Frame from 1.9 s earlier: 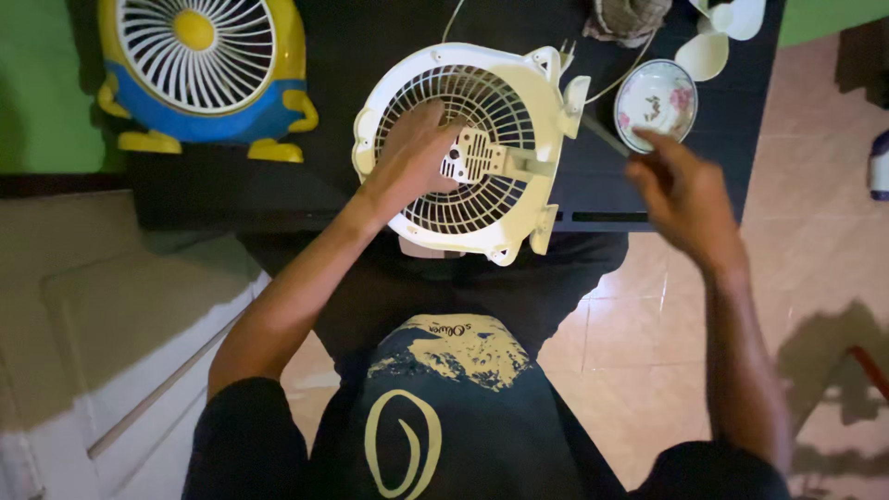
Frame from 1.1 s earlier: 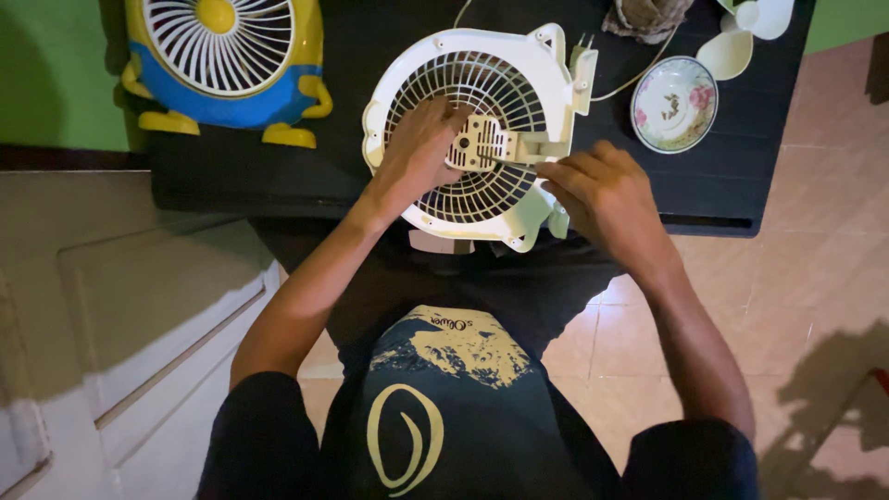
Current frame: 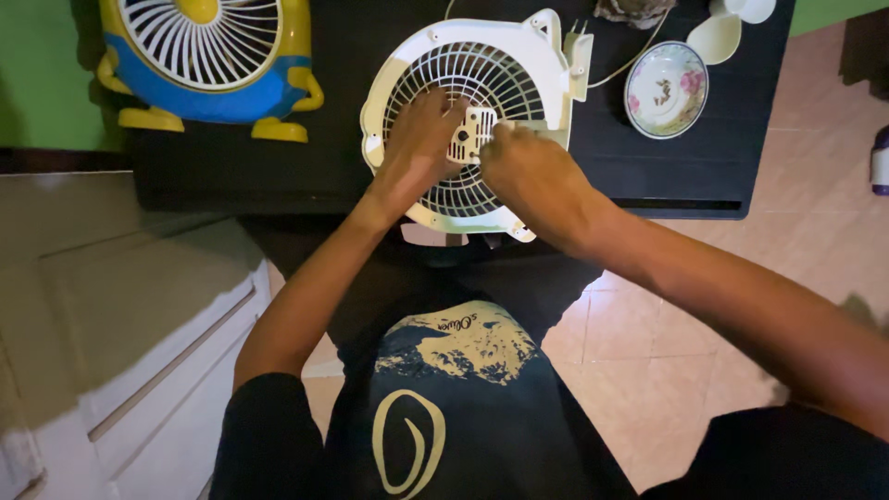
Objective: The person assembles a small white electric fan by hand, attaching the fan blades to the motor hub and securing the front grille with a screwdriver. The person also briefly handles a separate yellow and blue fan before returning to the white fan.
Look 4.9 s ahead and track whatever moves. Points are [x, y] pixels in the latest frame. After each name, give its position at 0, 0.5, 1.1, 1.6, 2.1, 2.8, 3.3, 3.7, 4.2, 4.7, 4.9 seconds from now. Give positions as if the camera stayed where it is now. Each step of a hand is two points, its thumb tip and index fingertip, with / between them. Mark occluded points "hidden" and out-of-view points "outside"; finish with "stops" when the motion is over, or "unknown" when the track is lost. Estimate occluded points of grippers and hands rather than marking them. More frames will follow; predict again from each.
orange-handled screwdriver: [481, 157] [493, 159] [487, 160] [489, 162] [486, 164] [486, 162] [490, 163] [488, 167] [490, 167] [497, 165] [487, 165]
right hand: [508, 171]/[503, 161] [503, 172]/[505, 172] [498, 171]/[512, 172] [532, 188]/[540, 184] [529, 196]/[536, 194] [519, 189]/[521, 186] [501, 185]/[507, 183] [529, 195]/[534, 187] [523, 200]/[523, 194] [509, 174]/[521, 182] [514, 192]/[516, 184]

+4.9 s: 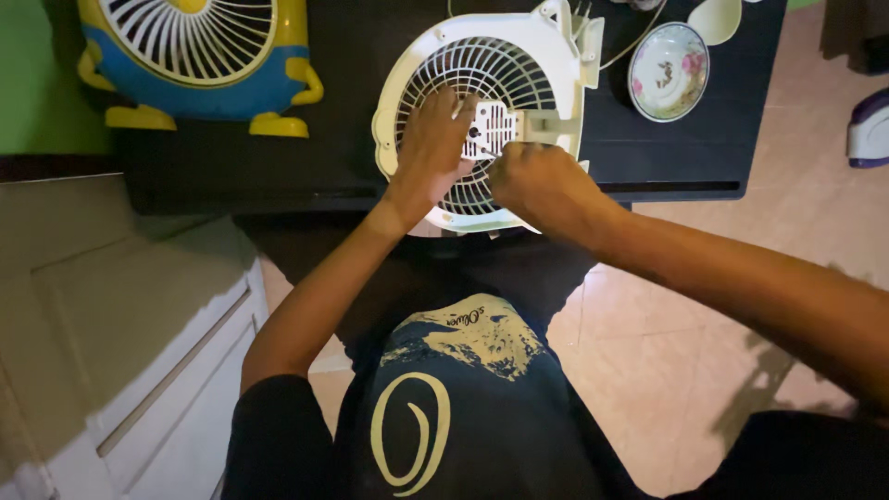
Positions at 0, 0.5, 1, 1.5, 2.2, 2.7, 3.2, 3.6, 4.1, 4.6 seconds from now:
white fan rear housing with motor: [482, 122] [480, 123] [488, 121] [479, 122] [476, 115] [481, 90] [473, 89] [484, 92] [473, 91] [484, 101]
orange-handled screwdriver: [493, 157] [502, 157] [504, 154] [549, 140] [626, 140] [619, 146] [614, 131] stops
white three-blade propeller: [721, 12] [721, 12] [721, 12] [721, 12] [721, 12] [721, 12] [721, 12] outside outside [571, 70]
left hand: [472, 164]/[476, 98] [469, 155]/[479, 93] [473, 161]/[481, 94] [471, 161]/[473, 94] [467, 156]/[469, 92] [458, 120]/[488, 67] [403, 92]/[382, 78] [458, 87]/[429, 18] [508, 116]/[450, 59] [485, 111]/[473, 42]
right hand: [520, 184]/[523, 176] [515, 169]/[515, 172] [527, 175]/[526, 176] [554, 162]/[553, 138] [622, 159]/[617, 144] [610, 158]/[616, 141] [676, 79]/[700, 64] [732, 12]/[728, 34] [727, 57]/[710, 69] [610, 102]/[599, 92]

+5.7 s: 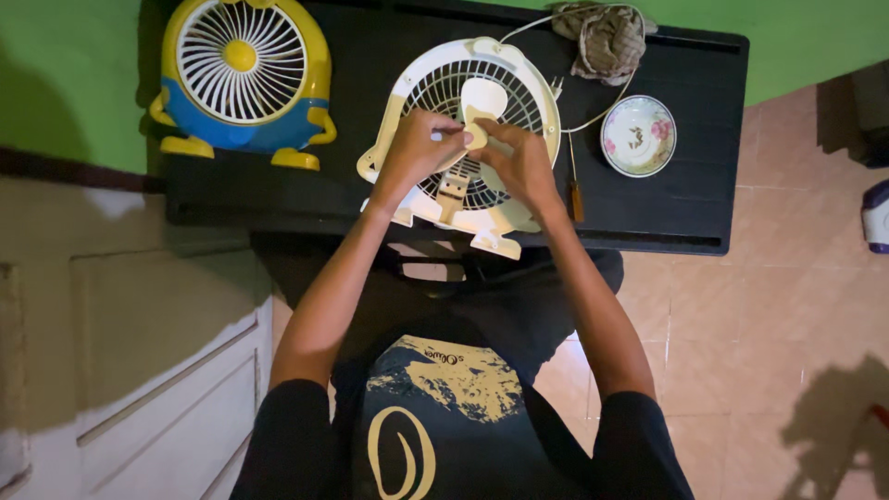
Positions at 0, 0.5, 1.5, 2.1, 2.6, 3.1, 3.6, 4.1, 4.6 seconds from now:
white fan rear housing with motor: [467, 142] [467, 142] [467, 142] [467, 142] [467, 142] [477, 141] [471, 142] [477, 136] [484, 137]
crumpled brown rag: [604, 40] [604, 40] [604, 40] [604, 40] [604, 40] [604, 40] [619, 50] [468, 134] [499, 128]
left hand: [471, 136]/[461, 129] [472, 137]/[466, 133] [471, 140]/[464, 133] [480, 144]/[470, 137] [476, 139]/[463, 134] [471, 137]/[459, 131] [408, 104]/[398, 103] [405, 97]/[402, 103] [441, 110]/[409, 106]
right hand: [472, 156]/[481, 123] [472, 160]/[482, 127] [473, 165]/[478, 135] [478, 148]/[480, 136] [476, 146]/[485, 135] [575, 66]/[568, 69] [606, 65]/[637, 50] [457, 179]/[465, 152] [485, 150]/[495, 121]

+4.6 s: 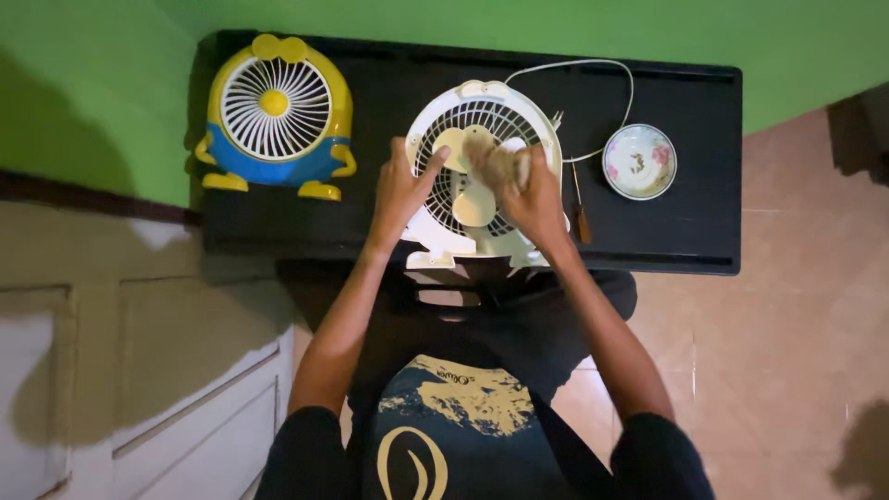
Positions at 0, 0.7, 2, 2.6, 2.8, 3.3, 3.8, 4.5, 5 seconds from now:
white three-blade propeller: [476, 171] [476, 168] [486, 178] [486, 178] [495, 170] [487, 177] [466, 168] [481, 163] [481, 163]
crumpled brown rag: [497, 162] [507, 147] [456, 237] [558, 190] [536, 198] [702, 133] [676, 89] [683, 100] [683, 100]
left hand: [443, 148]/[415, 146] [473, 164]/[413, 128] [437, 162]/[416, 139] [436, 153]/[416, 133] [487, 176]/[424, 106] [480, 180]/[432, 104] [459, 165]/[416, 96] [352, 140]/[286, 89] [352, 133]/[321, 105]
right hand: [486, 184]/[494, 157] [503, 162]/[518, 125] [458, 282]/[444, 253] [544, 219]/[557, 195] [530, 219]/[538, 185] [728, 132]/[752, 111] [653, 98]/[691, 65] [542, 209]/[547, 194] [542, 207]/[546, 193]

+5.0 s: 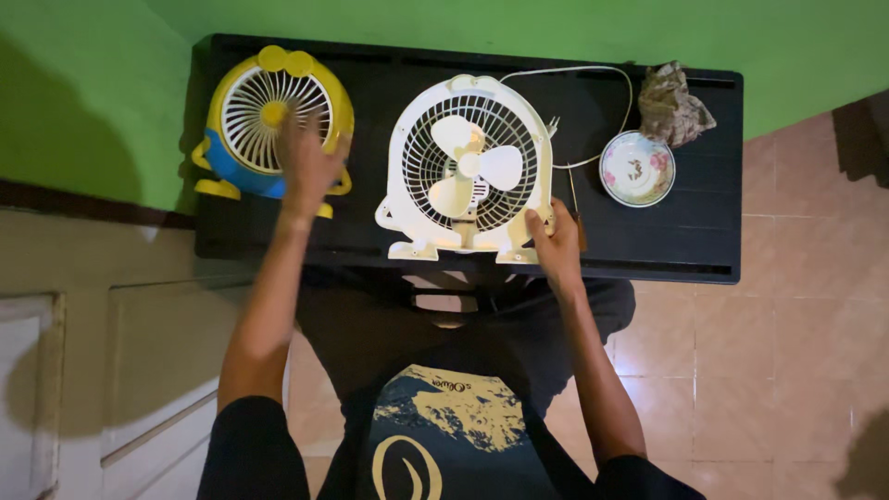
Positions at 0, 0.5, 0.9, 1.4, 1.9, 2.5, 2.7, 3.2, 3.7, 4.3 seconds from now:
yellow and blue fan front cover: [276, 126] [272, 130] [288, 135] [241, 134] [219, 126] [445, 155] [451, 158] [447, 168] [452, 165] [460, 169]
left hand: [344, 139]/[314, 111] [250, 138]/[219, 136] [233, 142]/[228, 156] [192, 155]/[181, 129] [194, 154]/[163, 93] [388, 137]/[392, 107] [399, 143]/[400, 122] [396, 156]/[382, 139] [400, 163]/[381, 139] [393, 215]/[386, 186]
right hand: [529, 211]/[533, 197] [527, 213]/[532, 198] [527, 213]/[532, 200] [527, 215]/[530, 205] [555, 196]/[574, 166] [557, 172]/[564, 140] [547, 174]/[556, 149] [527, 189]/[543, 165] [542, 204]/[543, 186] [546, 229]/[539, 217]

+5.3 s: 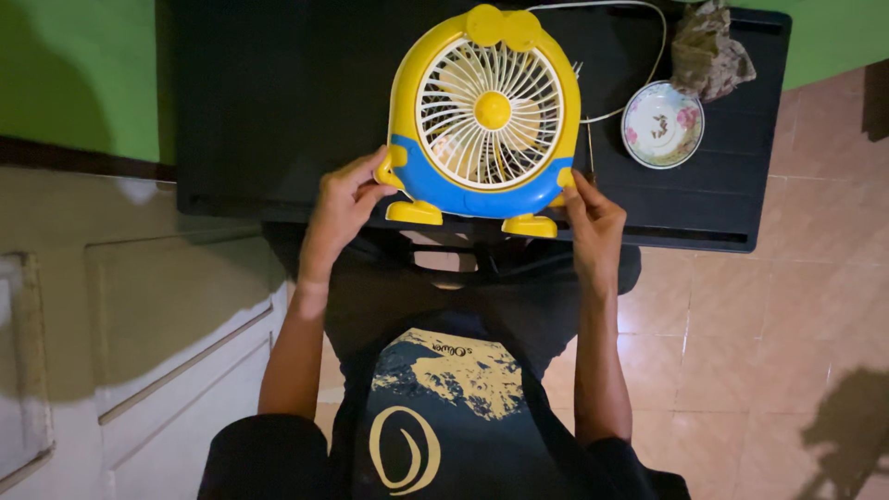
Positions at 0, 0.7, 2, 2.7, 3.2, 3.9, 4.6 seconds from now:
left hand: [389, 187]/[388, 147] [389, 188]/[384, 145] [385, 178]/[383, 151] [410, 97]/[403, 74] [415, 61]/[394, 32] [399, 95]/[369, 69] [421, 217]/[417, 191]
right hand: [568, 188]/[570, 170] [567, 183]/[569, 166] [562, 185]/[567, 166] [567, 166]/[566, 148] [554, 121]/[546, 105] [549, 146]/[543, 134] [553, 149]/[546, 140]

